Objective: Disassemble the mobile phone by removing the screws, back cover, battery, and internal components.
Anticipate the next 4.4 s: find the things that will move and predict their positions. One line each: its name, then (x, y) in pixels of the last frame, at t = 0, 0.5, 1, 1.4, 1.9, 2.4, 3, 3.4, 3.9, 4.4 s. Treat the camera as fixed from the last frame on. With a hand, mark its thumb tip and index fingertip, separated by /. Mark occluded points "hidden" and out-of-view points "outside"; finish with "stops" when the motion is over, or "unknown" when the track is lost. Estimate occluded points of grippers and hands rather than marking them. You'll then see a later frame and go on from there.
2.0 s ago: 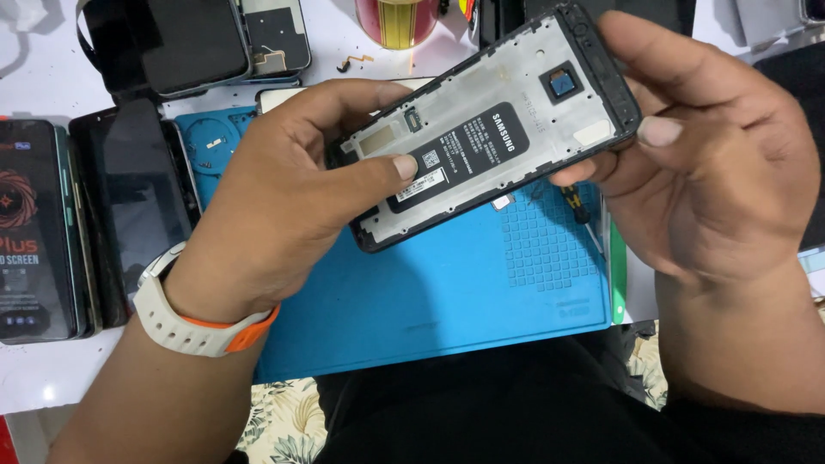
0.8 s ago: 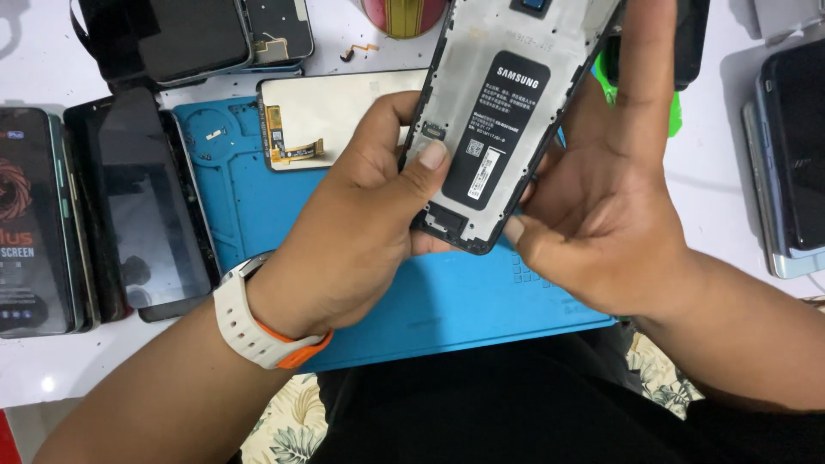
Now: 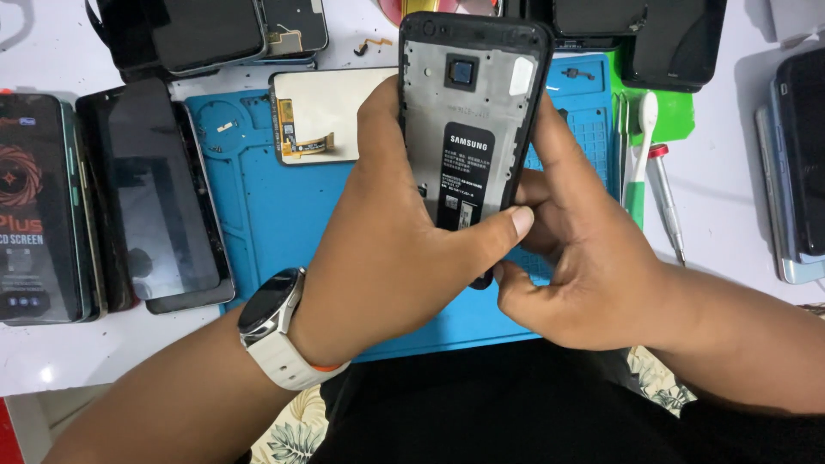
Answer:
phone chassis with Samsung battery: (467, 148) (441, 139) (389, 131) (261, 98) (296, 105) (326, 118) (340, 117) (354, 117) (386, 116) (381, 124)
black phone back cover: (531, 144) (500, 140) (543, 125) (489, 261) (457, 268) stops
blue motherboard: hidden hidden (429, 130) (309, 86) (340, 93) (371, 114) (380, 117) (396, 110) (426, 114) (421, 115)
black and yellow screwdriver: (583, 181) (583, 181) (583, 181) (583, 181) (583, 181) (583, 181) (583, 181) (583, 181) (583, 181) (600, 135)
small SIM card tray: (512, 188) (512, 188) (512, 188) (512, 188) (512, 188) (511, 189) (495, 220) (485, 240) (473, 265) (473, 265)
small camera module: hidden hidden (387, 35) hidden hidden hidden hidden hidden (352, 18) hidden
left hand: (516, 214)/(425, 76) (469, 183)/(473, 67) (334, 64)/(442, 77) (128, 22)/(270, 20) (187, 50)/(329, 15) (252, 55)/(359, 44) (267, 56)/(373, 43) (307, 49)/(394, 46) (359, 63)/(435, 58) (354, 65)/(426, 53)
right hand: (500, 264)/(519, 78) (533, 240)/(549, 57) (555, 149)/(583, 42) (530, 278)/(469, 202) (529, 209)/(503, 169) (517, 206)/(511, 184) (538, 212)/(538, 215) (491, 284)/(498, 286) (669, 120)/(675, 116) (606, 140)/(626, 121)

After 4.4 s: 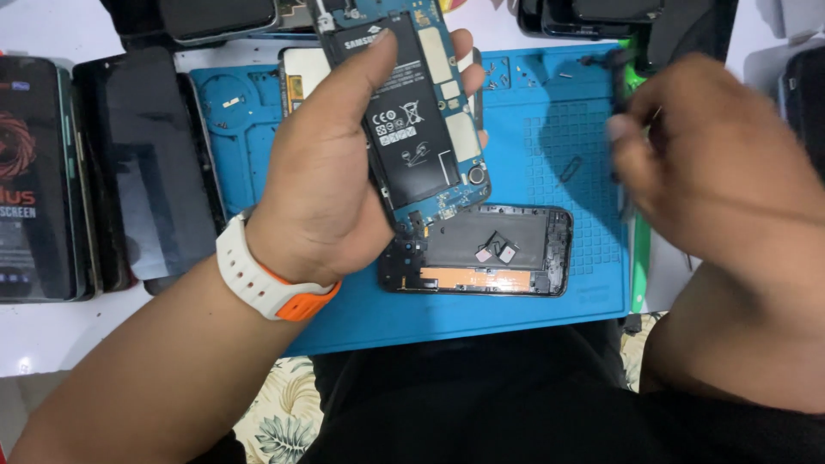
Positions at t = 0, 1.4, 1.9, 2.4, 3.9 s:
phone chassis with Samsung battery: (406, 101) (430, 121) stops
blue motherboard: (449, 93) (475, 116) stops
black and yellow screwdriver: (620, 122) (613, 244) (619, 249) (608, 242) (591, 245)
left hand: (385, 36)/(455, 30) (424, 65)/(481, 56) (424, 68)/(475, 58) (426, 64)/(483, 65) (422, 64)/(474, 56)
right hand: (622, 130)/(642, 111) (591, 256)/(577, 208) (593, 258)/(540, 241) (589, 316)/(597, 202) (573, 285)/(745, 310)

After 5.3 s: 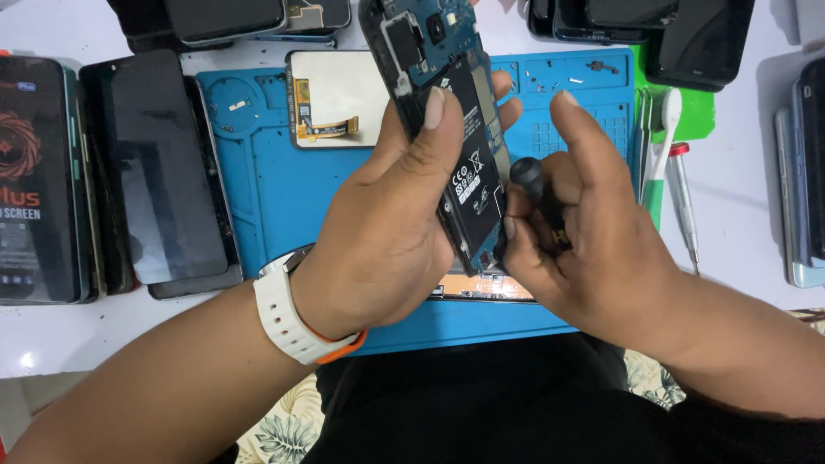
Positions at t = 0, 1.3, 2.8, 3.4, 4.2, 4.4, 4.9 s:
phone chassis with Samsung battery: (451, 135) (499, 206) (503, 222) (503, 217) (497, 214) (491, 212) (493, 231)
blue motherboard: (492, 135) (533, 230) (535, 243) (533, 240) (528, 239) (524, 238) (525, 258)
black and yellow screwdriver: (544, 206) (734, 182) (699, 206) (694, 219) (702, 188) (792, 167) (560, 201)
small camera module: (436, 28) (523, 125) (529, 143) (529, 140) (524, 138) (521, 135) (532, 159)
left hand: (441, 107)/(490, 68) (447, 96)/(559, 141) (467, 109)/(570, 200) (465, 106)/(568, 185) (460, 100)/(560, 159) (460, 97)/(552, 176) (475, 111)/(559, 244)
right hand: (509, 230)/(571, 107) (726, 172)/(683, 163) (666, 209)/(692, 191) (646, 240)/(676, 172) (720, 187)/(714, 175) (723, 180)/(708, 149) (566, 196)/(554, 177)

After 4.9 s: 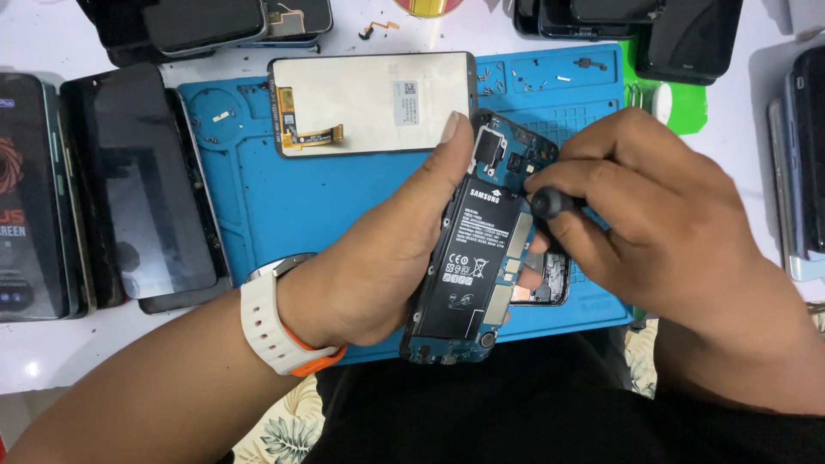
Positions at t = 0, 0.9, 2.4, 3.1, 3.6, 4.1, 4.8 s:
phone chassis with Samsung battery: (480, 237) (451, 208) (467, 240) (468, 241) (467, 240) (471, 240) (450, 195)
blue motherboard: (512, 264) (483, 239) (498, 266) (501, 272) (503, 273) (504, 274) (486, 222)
black and yellow screwdriver: (549, 202) (537, 232) (547, 199) (559, 179) (575, 166) (573, 174) (523, 262)
small camera module: (516, 164) (481, 127) (515, 169) (521, 171) (520, 167) (523, 170) (473, 112)
left hand: (455, 117)/(547, 248) (441, 88)/(519, 200) (472, 125)/(531, 255) (466, 116)/(534, 244) (469, 119)/(544, 222) (474, 119)/(543, 244) (411, 82)/(506, 170)
right hand: (555, 197)/(542, 179) (535, 242)/(548, 217) (565, 171)/(548, 158) (585, 165)/(573, 153) (582, 160)/(580, 147) (579, 160)/(568, 146) (537, 262)/(534, 251)

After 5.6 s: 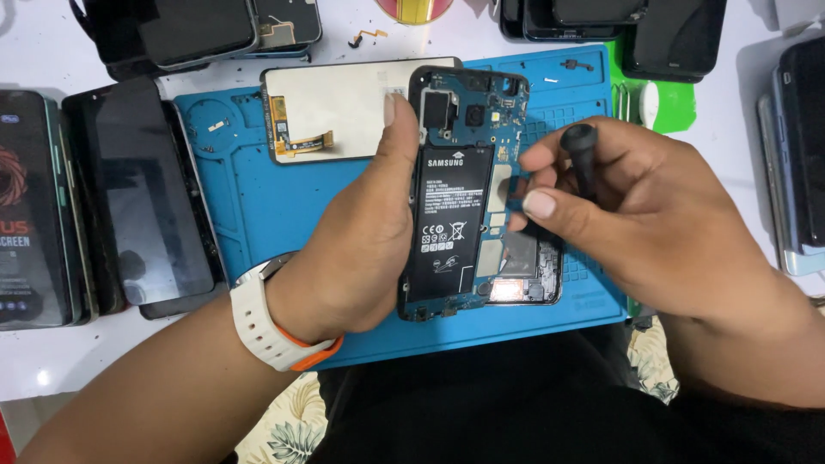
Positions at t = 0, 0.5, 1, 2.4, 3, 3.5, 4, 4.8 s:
phone chassis with Samsung battery: (462, 193) (451, 190) (446, 211) (433, 280) stops
blue motherboard: (498, 217) (532, 216) (645, 165) (588, 263) (532, 292) (475, 315) stops
black and yellow screwdriver: (584, 174) (600, 174) (658, 139) hidden (662, 106) (550, 236) (541, 232) (579, 239)
small camera module: (474, 116) (528, 107) hidden (540, 163) (532, 177) hidden hidden (510, 199)
left hand: (398, 100)/(523, 136) (400, 98)/(516, 165) (466, 184)/(424, 181) (484, 199)/(501, 179) (480, 173)/(436, 232) (500, 211)/(437, 263) (494, 204)/(435, 258) (470, 168)/(452, 231)
right hand: (532, 197)/(523, 167) (572, 174)/(576, 197) (653, 98)/(639, 80) (553, 203)/(523, 276) (607, 135)/(604, 128) (508, 246)/(521, 239) (512, 245)/(530, 233) (545, 236)/(525, 203)

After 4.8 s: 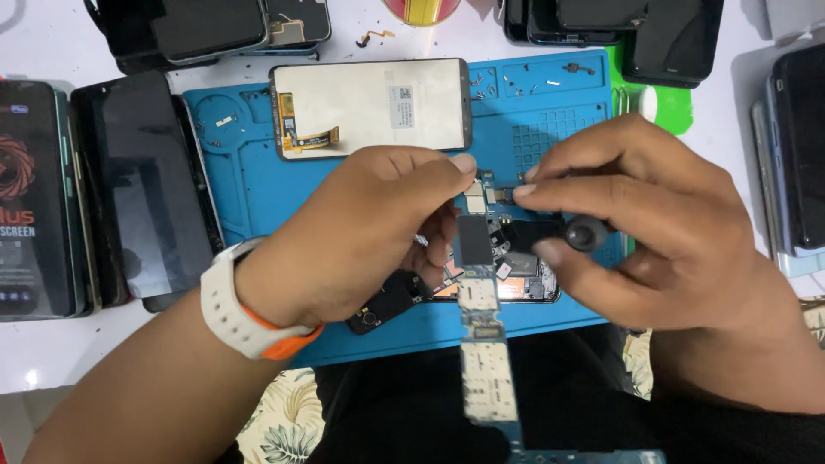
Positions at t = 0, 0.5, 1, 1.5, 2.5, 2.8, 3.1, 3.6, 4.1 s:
phone chassis with Samsung battery: (428, 271) (428, 271) (428, 271) (428, 271) (428, 271) (428, 271) (433, 257) (438, 241) (419, 258)
blue motherboard: (481, 309) (506, 92) (505, 111) (456, 83) (439, 66) (456, 89) (490, 114) (520, 155) (556, 136)
black and yellow screwdriver: (580, 235) (598, 178) (602, 182) (608, 174) (547, 258) (613, 174) (620, 179) (658, 161) (707, 134)
small camera module: (513, 196) (533, 200) (529, 202) hidden hidden (525, 262) (525, 262) (525, 262) hidden
left hand: (474, 164)/(456, 226) (509, 207)/(484, 235) (511, 206)/(436, 239) (493, 188)/(498, 169) (491, 174)/(490, 147) (499, 198)/(502, 166) (518, 232)/(506, 186) (447, 297)/(408, 220) (425, 307)/(410, 212)
right hand: (546, 232)/(527, 200) (546, 199)/(541, 179) (536, 197)/(534, 184) (571, 205)/(534, 176) (528, 281)/(520, 273) (566, 196)/(551, 175) (556, 203)/(544, 184) (615, 174)/(600, 184) (646, 150)/(632, 150)

